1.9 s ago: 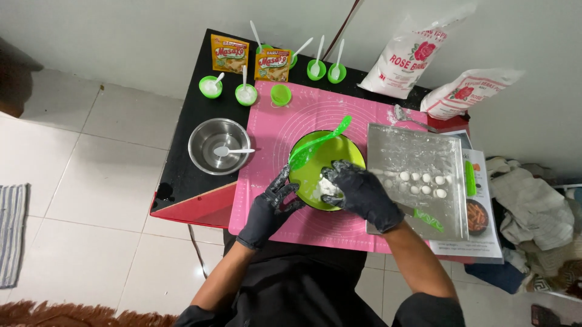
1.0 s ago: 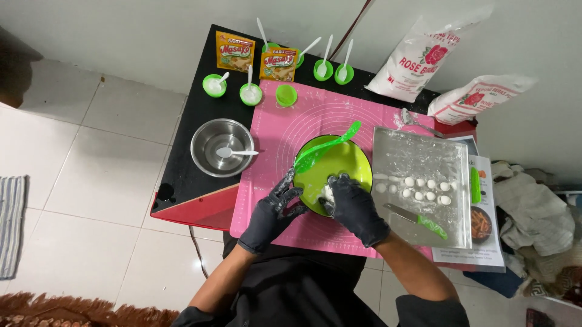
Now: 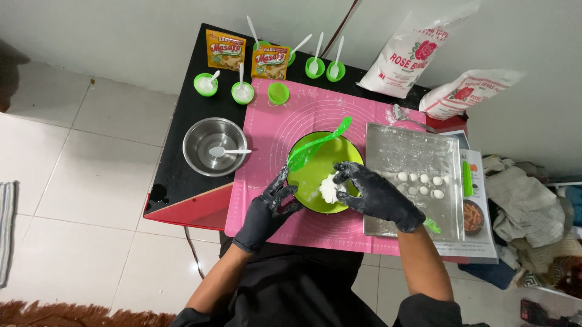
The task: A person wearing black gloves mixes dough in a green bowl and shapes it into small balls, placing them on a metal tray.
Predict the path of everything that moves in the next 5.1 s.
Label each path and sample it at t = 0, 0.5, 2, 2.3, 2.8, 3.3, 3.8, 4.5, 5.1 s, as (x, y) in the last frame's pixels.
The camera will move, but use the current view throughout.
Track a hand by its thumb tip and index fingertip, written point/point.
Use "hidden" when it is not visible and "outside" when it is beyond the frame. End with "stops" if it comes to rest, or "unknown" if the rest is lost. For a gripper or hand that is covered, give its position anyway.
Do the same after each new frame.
lump of white dough: (331, 189) (329, 190) (337, 172) (339, 171) (334, 179) (318, 186) stops
right hand: (338, 197)/(337, 173) (326, 193)/(331, 166) (327, 165)/(328, 154) (331, 162)/(331, 155) (340, 157)/(337, 157) (310, 189)/(308, 173) (307, 196)/(319, 176) (347, 166)/(333, 158) (324, 177)/(325, 166)

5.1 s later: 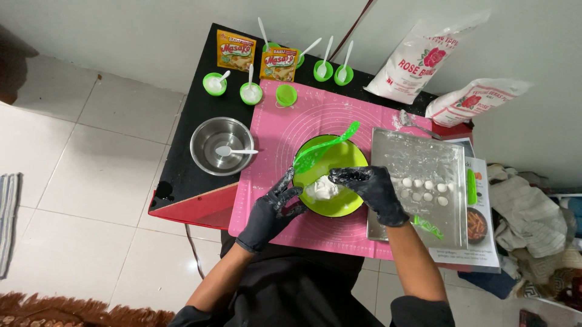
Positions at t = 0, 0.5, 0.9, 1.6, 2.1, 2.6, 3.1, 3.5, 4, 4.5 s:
green plastic mixing spoon: (325, 146) (325, 146) (325, 146) (327, 149) (362, 172) (363, 177) (356, 172) (363, 171) (370, 188) (360, 194)
right hand: (330, 181)/(331, 170) (335, 190)/(338, 183) (334, 196)/(336, 186) (320, 148)/(327, 144) (361, 172)/(352, 163) (353, 179)/(354, 171) (344, 176)/(352, 169) (350, 172)/(355, 169) (358, 193)/(355, 186) (349, 194)/(349, 186)

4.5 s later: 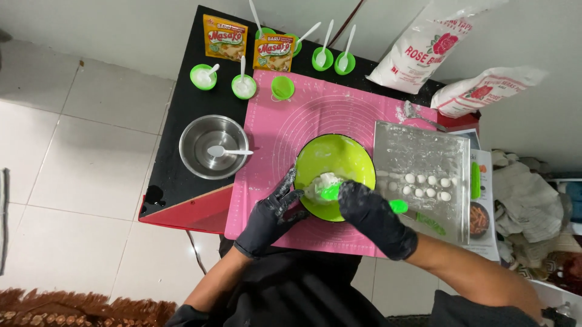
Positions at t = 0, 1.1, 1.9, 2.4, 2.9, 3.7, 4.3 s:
green plastic mixing spoon: (359, 198) (374, 187) (374, 181) (356, 195) (365, 210) (355, 212) (353, 199)
right hand: (348, 197)/(347, 189) (357, 182)/(363, 178) (362, 168)/(366, 172) (346, 180)/(354, 183) (356, 200)/(357, 196) (349, 206)/(346, 199) (344, 186)/(350, 185)

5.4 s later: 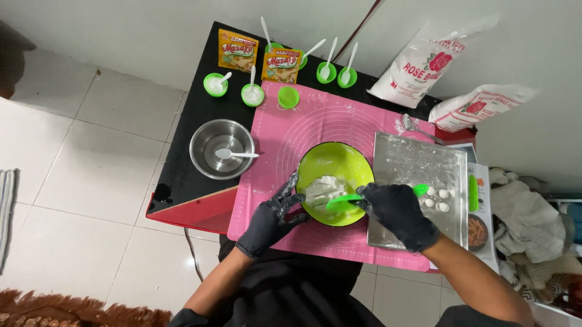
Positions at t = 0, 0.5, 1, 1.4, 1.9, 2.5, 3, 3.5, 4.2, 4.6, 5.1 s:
green mixing bowl: (336, 183) (333, 184) (339, 195) (340, 197) (341, 197) (341, 195) (334, 190) (327, 183) stops
green plastic mixing spoon: (369, 197) (366, 173) (370, 189) (370, 193) (376, 210) (375, 216) (359, 182) (323, 160) stops
lump of white dough: (325, 192) (325, 192) (325, 192) (325, 192) (325, 192) (325, 192) (325, 192) (325, 192) (315, 206) stops
right hand: (358, 201)/(361, 192) (355, 170)/(357, 163) (361, 194)/(358, 185) (361, 198)/(358, 191) (372, 217)/(366, 206) (365, 219)/(362, 206) (347, 183)/(350, 171) (324, 163)/(320, 147) (300, 198)/(319, 177) (313, 204)/(320, 181) (311, 205)/(309, 189)

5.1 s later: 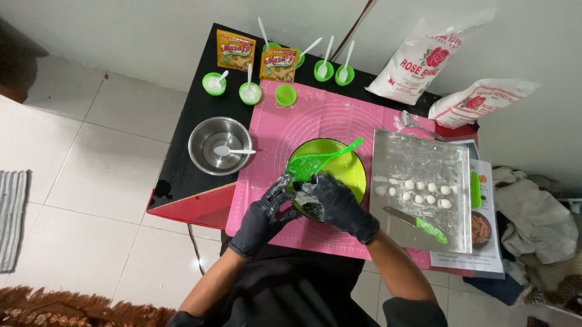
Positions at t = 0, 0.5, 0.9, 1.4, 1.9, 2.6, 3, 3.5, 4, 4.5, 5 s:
lump of white dough: (309, 199) (323, 201) (318, 204) (315, 201) (332, 205) hidden hidden (323, 201) stops
right hand: (311, 201)/(309, 185) (319, 205)/(323, 187) (320, 208)/(317, 187) (316, 207)/(317, 188) (325, 197)/(328, 181) (307, 199)/(303, 190) (302, 197)/(299, 185) (324, 207)/(319, 195) (308, 204)/(306, 203) (312, 205)/(309, 200) (318, 213)/(320, 186)

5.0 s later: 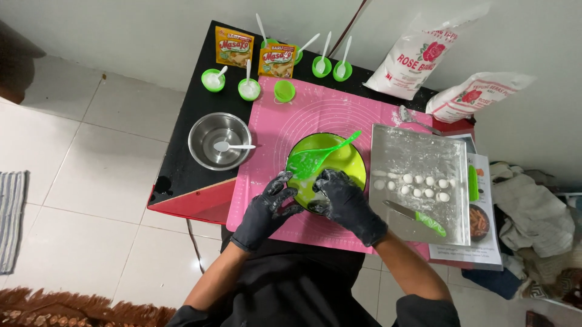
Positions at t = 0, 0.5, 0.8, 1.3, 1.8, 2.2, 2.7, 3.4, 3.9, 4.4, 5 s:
lump of white dough: (321, 193) (321, 186) (321, 188) (322, 189) (324, 187) (334, 174) (324, 184) (336, 174) (337, 195) (332, 181) (333, 176)
right hand: (316, 207)/(318, 180) (310, 185)/(322, 168) (310, 183)/(320, 171) (316, 198)/(323, 173) (319, 190)/(323, 172) (324, 172)/(327, 164) (341, 199)/(333, 186) (329, 175)/(329, 164) (332, 189)/(336, 168) (327, 206)/(331, 160) (331, 203)/(330, 159)

